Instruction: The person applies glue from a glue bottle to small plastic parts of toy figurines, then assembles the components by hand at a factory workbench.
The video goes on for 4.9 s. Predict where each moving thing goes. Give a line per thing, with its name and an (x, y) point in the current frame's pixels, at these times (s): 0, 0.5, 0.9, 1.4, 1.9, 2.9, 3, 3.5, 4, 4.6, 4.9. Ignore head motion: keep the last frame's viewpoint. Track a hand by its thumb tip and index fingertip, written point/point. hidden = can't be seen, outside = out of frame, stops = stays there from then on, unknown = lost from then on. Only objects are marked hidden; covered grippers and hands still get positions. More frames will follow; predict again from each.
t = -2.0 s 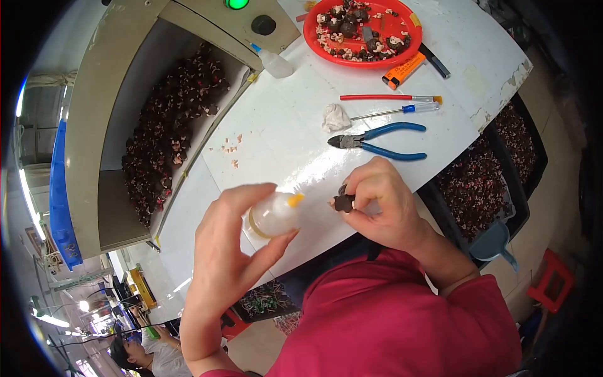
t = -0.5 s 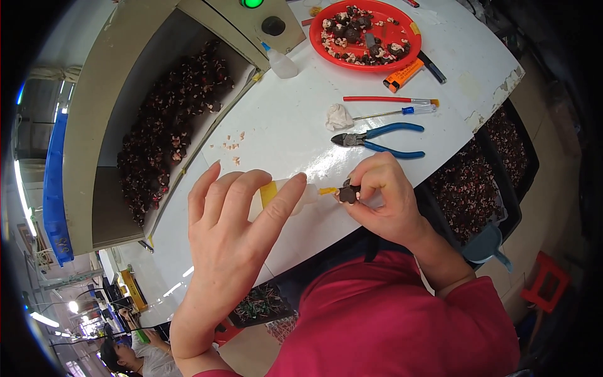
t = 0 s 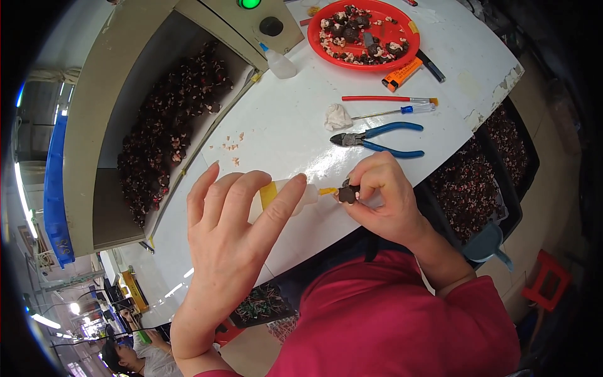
glue bottle with yellow nozzle: (287, 197) (291, 196) (296, 196) (298, 196) (300, 195) (263, 179) (251, 163) (355, 16) (473, 77) stops
small brown toy figurine: (348, 193) (353, 192) (357, 191) (360, 191) (363, 190) (368, 186) (365, 187) (386, 183) (387, 187) (367, 190) (357, 193)
left hand: (268, 217)/(297, 180) (272, 216)/(303, 179) (278, 216)/(308, 179) (283, 215)/(311, 178) (285, 216)/(314, 178) (282, 187)/(247, 159) (272, 173)/(233, 143) (406, 19)/outside (491, 88)/(489, 59) (233, 123)/(235, 120) (270, 150)/(267, 134)

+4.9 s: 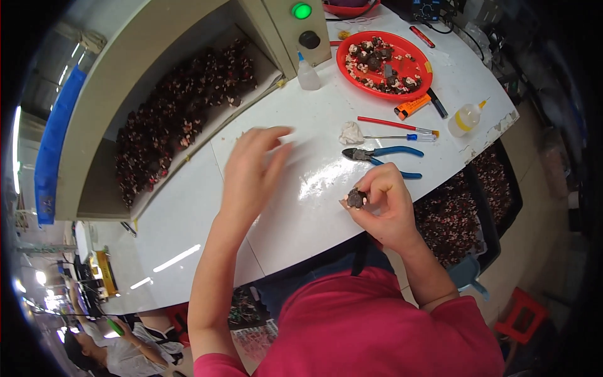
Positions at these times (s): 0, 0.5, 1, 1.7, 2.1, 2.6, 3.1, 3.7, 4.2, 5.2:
small brown toy figurine: (356, 199) (355, 199) (353, 199) (351, 201) (331, 225) (321, 231) hidden hidden hidden hidden
crumpled white tissue: (351, 133) (294, 134) (359, 192) (299, 167) stops
toy figurine with red bow: hidden hidden hidden hidden hidden hidden hidden hidden (178, 163) (261, 239)
left hand: (286, 146)/(286, 131) (293, 145)/(290, 139) (334, 214)/(342, 195) (290, 209)/(293, 182) (337, 237)/(333, 204) (332, 245)/(319, 205) (143, 332)/(143, 343) (173, 182)/(168, 178) (187, 169)/(181, 158) (244, 242)/(253, 222)
right hand: (348, 205)/(374, 199) (347, 204)/(371, 197) (349, 208)/(368, 201) (344, 208)/(368, 201) (332, 232)/(347, 223) (328, 238)/(326, 222) (384, 248)/(385, 227) (291, 226)/(295, 219) (292, 228)/(295, 221) (269, 255)/(272, 234)

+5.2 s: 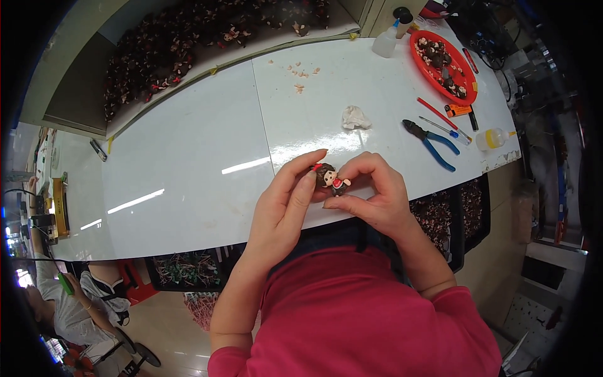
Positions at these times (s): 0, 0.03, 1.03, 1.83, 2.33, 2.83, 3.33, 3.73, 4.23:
toy figurine with red bow: (331, 179) (331, 179) (331, 187) (322, 176) (315, 181) (285, 174) stops
glue bottle with blue nozzle: (385, 42) (385, 42) (385, 42) (385, 42) (385, 42) (430, 98) (396, 188) (391, 186) (388, 186)
left hand: (312, 178)/(323, 156) (311, 178)/(321, 155) (309, 185)/(319, 156) (308, 174)/(310, 146) (301, 181)/(304, 146) (266, 177)/(276, 144) (276, 184)/(281, 148) stops
right hand: (330, 203)/(346, 176) (330, 203)/(346, 176) (326, 211)/(345, 184) (412, 188)/(433, 170) (416, 52)/(429, 41) (402, 122)/(408, 94) (370, 215)/(384, 182) (365, 208)/(380, 178) (363, 208)/(377, 178)

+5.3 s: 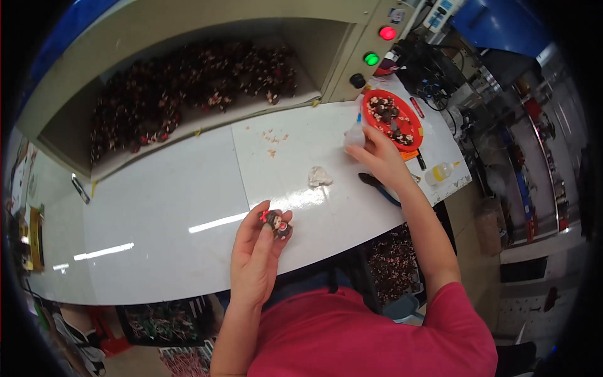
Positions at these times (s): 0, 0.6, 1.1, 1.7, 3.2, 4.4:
toy figurine with red bow: (277, 224) (288, 218) (289, 217) (321, 170) (316, 166) (316, 166)
glue bottle with blue nozzle: (355, 137) (350, 107) stops
left hand: (269, 228)/(268, 203) (281, 222)/(275, 196) (278, 217)/(275, 193) (310, 162)/(321, 154) (305, 157)/(313, 152) (306, 159)/(315, 152)
right hand: (350, 148)/(354, 141) (402, 112)/(403, 106) (394, 116)/(392, 114) (405, 105)/(402, 103) (388, 103)/(385, 101) (398, 101)/(396, 96)

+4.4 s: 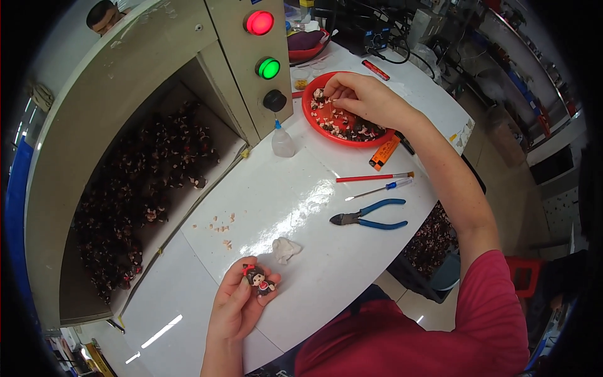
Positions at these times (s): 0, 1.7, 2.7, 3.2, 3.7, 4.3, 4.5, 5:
toy figurine with red bow: (258, 280) hidden (262, 279) (250, 309) (251, 294) (249, 278) (245, 274) (248, 269)
right hand: (336, 103)/(331, 97) (323, 101)/(321, 100) (329, 100)/(328, 104) unknown

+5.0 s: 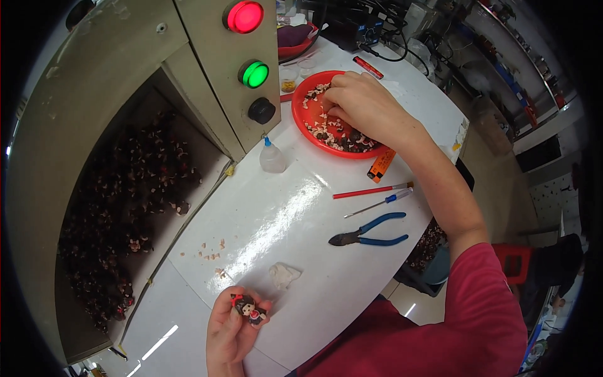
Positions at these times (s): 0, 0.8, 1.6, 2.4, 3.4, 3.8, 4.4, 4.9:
toy figurine with red bow: (249, 309) (250, 303) (244, 306) outside stops
tiny beige plastic part: hidden hidden hidden (276, 373) outside outside hidden hidden
left hand: (232, 312)/(238, 287) (232, 305)/(240, 283) (225, 313)/(234, 284) outside/(237, 366) outside/(244, 371) outside/(242, 372) outside/(245, 368) outside/(245, 362)
right hand: (334, 110)/(333, 106) (330, 97)/(328, 94) (336, 178)/(332, 170) (284, 372)/(274, 367) (275, 376)/outside (273, 376)/(262, 376) outside outside

